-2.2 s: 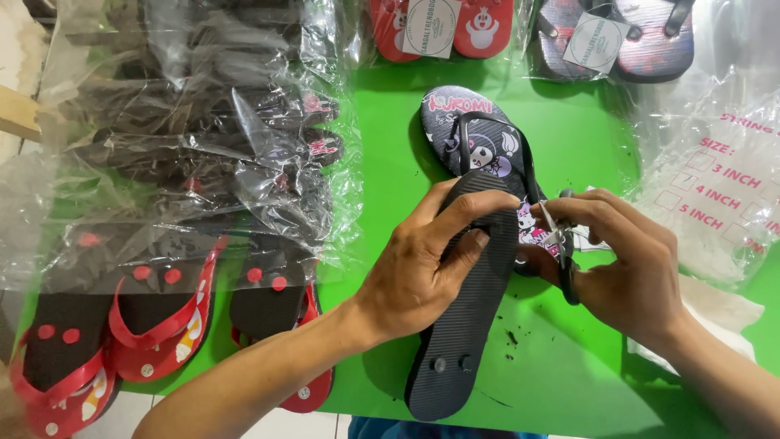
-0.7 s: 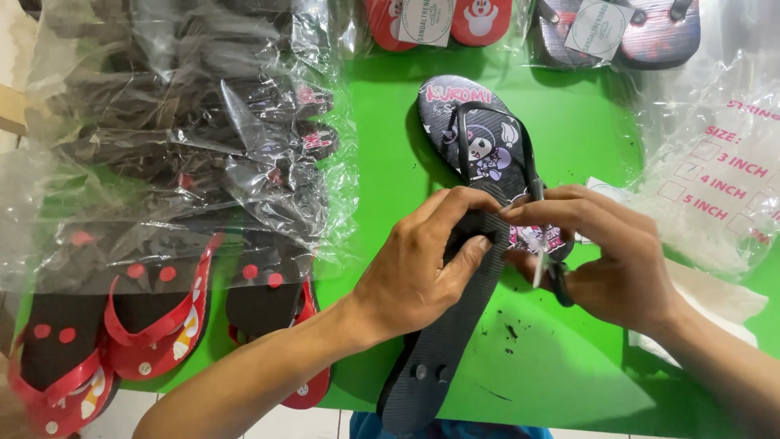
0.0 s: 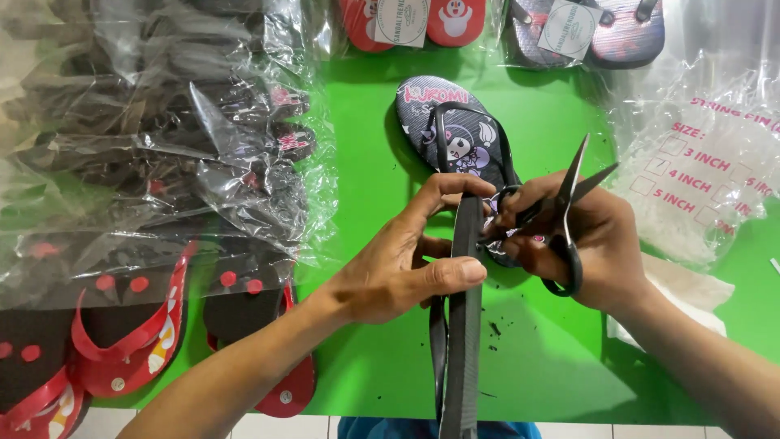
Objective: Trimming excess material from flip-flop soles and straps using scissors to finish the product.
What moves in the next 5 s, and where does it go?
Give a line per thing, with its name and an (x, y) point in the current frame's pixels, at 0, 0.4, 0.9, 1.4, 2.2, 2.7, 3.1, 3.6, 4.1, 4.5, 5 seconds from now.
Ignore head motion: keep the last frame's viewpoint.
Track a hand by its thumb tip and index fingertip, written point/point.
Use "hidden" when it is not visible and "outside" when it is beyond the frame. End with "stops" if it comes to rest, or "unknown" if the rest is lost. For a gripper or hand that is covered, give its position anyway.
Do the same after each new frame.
black Kuromi flip-flop: (463, 320) (449, 318) (449, 318) (449, 317) (458, 291) (469, 289) (458, 294) (453, 298) (452, 301) stops
black-handled scissors: (561, 213) (546, 249) (531, 256) (533, 254) (526, 278) (512, 263) (509, 267) (532, 266) (527, 251) (523, 247) (568, 261)
left hand: (475, 271)/(488, 195) (468, 233)/(479, 202) (459, 220)/(467, 196) (459, 219)/(466, 192) (441, 236)/(461, 156) (438, 240)/(465, 161) (430, 227)/(462, 155) (405, 213)/(441, 149) (406, 210)/(447, 150) (404, 208)/(445, 148) (400, 205)/(441, 147)
right hand: (515, 249)/(513, 209) (531, 251)/(537, 219) (534, 244)/(532, 221) (545, 248)/(537, 226) (500, 303)/(521, 265) (510, 259)/(516, 246) (498, 279)/(504, 258) (506, 291)/(531, 286) (563, 258)/(529, 238) (555, 244)/(535, 226) (525, 282)/(538, 249)

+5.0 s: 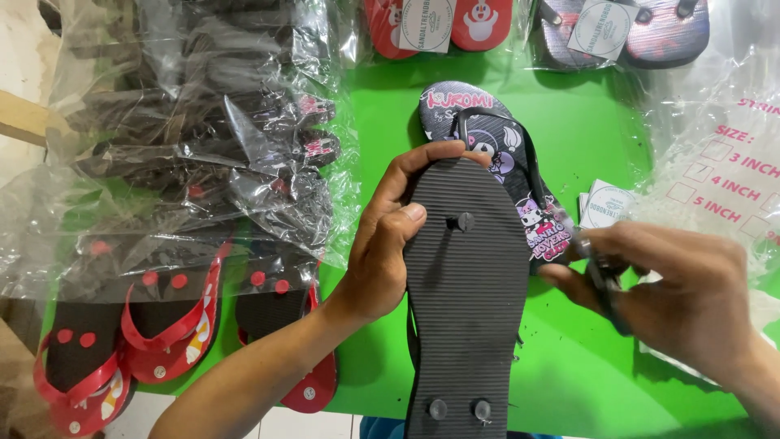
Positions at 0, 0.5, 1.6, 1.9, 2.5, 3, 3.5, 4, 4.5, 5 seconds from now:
black Kuromi flip-flop: (464, 305) (463, 315) (469, 300) (471, 277) (511, 218) (503, 250) (489, 252) (496, 260) (491, 274) (534, 211)
black-handled scissors: (594, 268) (542, 268) (543, 252) (564, 244) (610, 208) (562, 225) (543, 234) (547, 234) (542, 238) (632, 187)
left hand: (419, 210)/(461, 152) (446, 224)/(490, 177) (420, 196)/(452, 151) (387, 181)/(407, 122) (490, 246)/(426, 148) (557, 302)/(564, 299) (549, 326)/(540, 310) (543, 305)/(534, 301) (484, 271)/(485, 271) (501, 293)/(476, 301)
right hand: (547, 288)/(562, 255) (571, 277)/(552, 249) (526, 266)/(545, 253) (532, 273)/(510, 235) (562, 225)/(564, 189) (523, 249)/(516, 215) (503, 257)/(501, 220) (508, 256)/(503, 223) (509, 264)/(502, 225) (582, 201)/(576, 166)

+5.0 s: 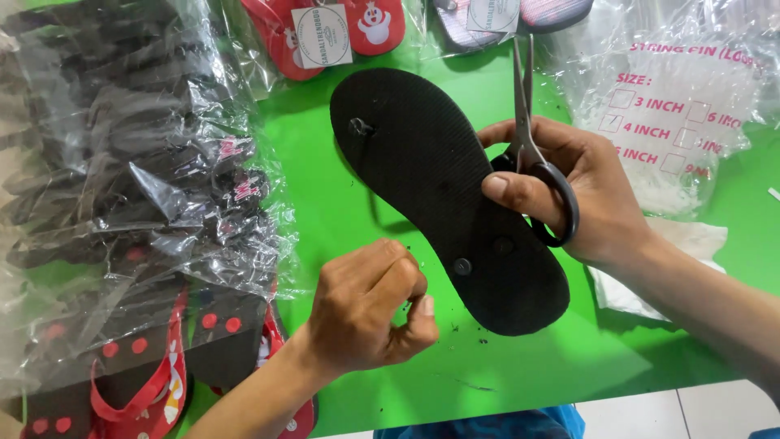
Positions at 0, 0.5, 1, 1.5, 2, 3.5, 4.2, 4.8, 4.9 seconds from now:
black Kuromi flip-flop: (448, 201) (427, 183) (313, 188) (294, 200) (274, 213) (288, 187) (324, 195) (314, 183) (312, 178)
black-handled scissors: (530, 159) (517, 159) (540, 255) (487, 277) (498, 283) (490, 269) (493, 258) (484, 273) (478, 275)
left hand: (425, 291)/(405, 303) (423, 251)/(402, 210) (377, 239)/(366, 225) (367, 247)/(350, 242) (377, 258)/(376, 266) (352, 226)/(355, 273) (329, 206)/(363, 250) (361, 232)/(358, 269) (361, 234)/(367, 253)
right hand: (485, 184)/(479, 148) (471, 189)/(468, 150) (518, 325)/(484, 259) (488, 331)/(461, 318) (490, 331)/(479, 316) (482, 319)/(467, 299) (475, 302)/(486, 242) (468, 309)/(479, 261) (461, 314)/(475, 265)

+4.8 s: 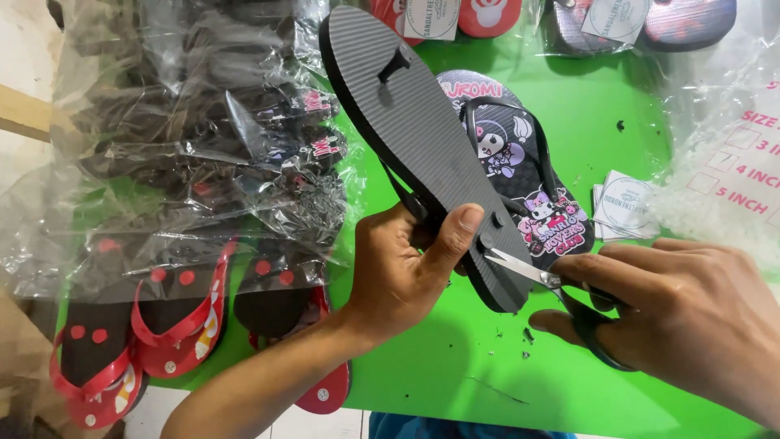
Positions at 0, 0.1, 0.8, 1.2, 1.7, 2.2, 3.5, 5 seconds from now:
black Kuromi flip-flop: (429, 159) (428, 153) (432, 156) (441, 170) (462, 191) (472, 181) (404, 135) (398, 143)
black-handled scissors: (561, 290) (555, 291) (553, 300) (568, 288) (579, 274) (546, 255) (556, 258) (545, 281)
left hand: (473, 221)/(449, 257) (472, 222)/(461, 243) (457, 209)/(438, 244) (447, 198)/(411, 248) (486, 222)/(446, 264) (522, 289)/(486, 234) (509, 256)/(471, 209) (427, 190)/(417, 238)
right hand: (534, 323)/(557, 277) (527, 326)/(553, 280) (523, 350)/(529, 318) (531, 328)/(542, 281) (519, 292)/(530, 238) (504, 247)/(517, 227) (550, 281)/(549, 240) (513, 320)/(537, 313)

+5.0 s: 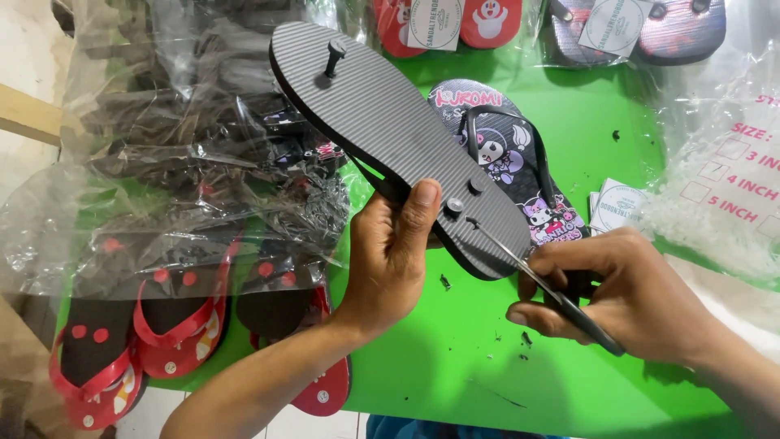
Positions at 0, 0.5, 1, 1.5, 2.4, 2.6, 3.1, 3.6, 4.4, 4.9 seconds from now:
black Kuromi flip-flop: (402, 149) (415, 157) (512, 173) (589, 253) (491, 249) (494, 250) (495, 237) (495, 234) (489, 248) (489, 247)
black-handled scissors: (542, 284) (582, 299) (716, 202) (771, 181) (618, 280) (572, 282) (569, 276) (559, 278) (556, 272) (557, 272)
left hand: (430, 194)/(419, 240) (431, 188)/(411, 242) (498, 261)/(476, 236) (598, 305)/(563, 185) (520, 241)/(495, 216) (511, 244)/(493, 215) (506, 238)/(484, 215) (503, 232)/(476, 216) (507, 232)/(486, 222) (508, 235)/(485, 219)
right hand: (512, 322)/(535, 315) (539, 344)/(549, 271) (633, 225)/(656, 170) (686, 213)/(673, 167) (613, 338)/(574, 298) (580, 324)/(549, 316) (562, 299)/(548, 317) (544, 307)/(543, 306) (549, 292)/(534, 304) (540, 295)/(533, 299)

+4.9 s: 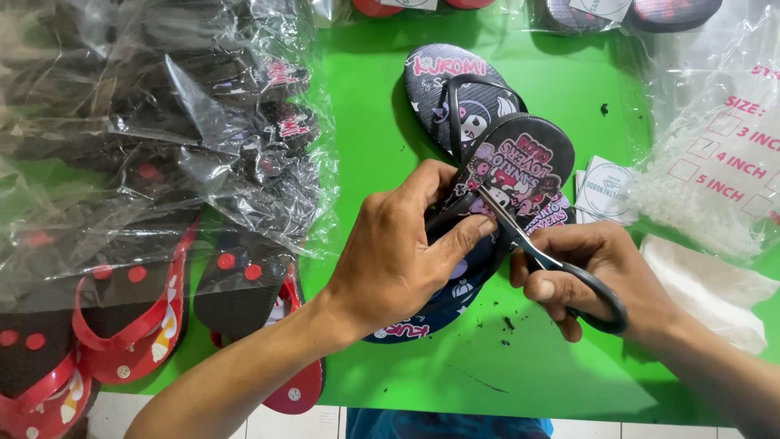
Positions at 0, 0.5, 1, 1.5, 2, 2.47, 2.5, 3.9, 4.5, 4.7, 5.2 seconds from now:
black Kuromi flip-flop: (470, 234) (470, 241) (470, 240) (464, 255) (459, 265) (459, 278) (460, 278) (441, 304) (439, 320) (438, 323) (436, 326)
black-handled scissors: (542, 259) (549, 261) (551, 261) (552, 263) (566, 265) (580, 284) (582, 284) (581, 292) (591, 302) (592, 304) (586, 309)
left hand: (492, 222)/(467, 203) (496, 226)/(472, 205) (491, 228)/(469, 207) (494, 239)/(474, 218) (487, 253)/(464, 228) (491, 268)/(473, 238) (492, 270)/(472, 240) (488, 293)/(453, 280) (492, 324)/(449, 294) (488, 327)/(454, 298) (483, 327)/(454, 303)
right hand: (525, 286)/(516, 287) (529, 299)/(538, 302) (536, 292)/(528, 296) (530, 310)/(535, 305) (557, 311)/(548, 293) (564, 331)/(561, 313) (566, 332)/(561, 314) (562, 346)/(584, 330) (578, 360)/(600, 322) (579, 367)/(600, 334) (574, 367)/(611, 341)

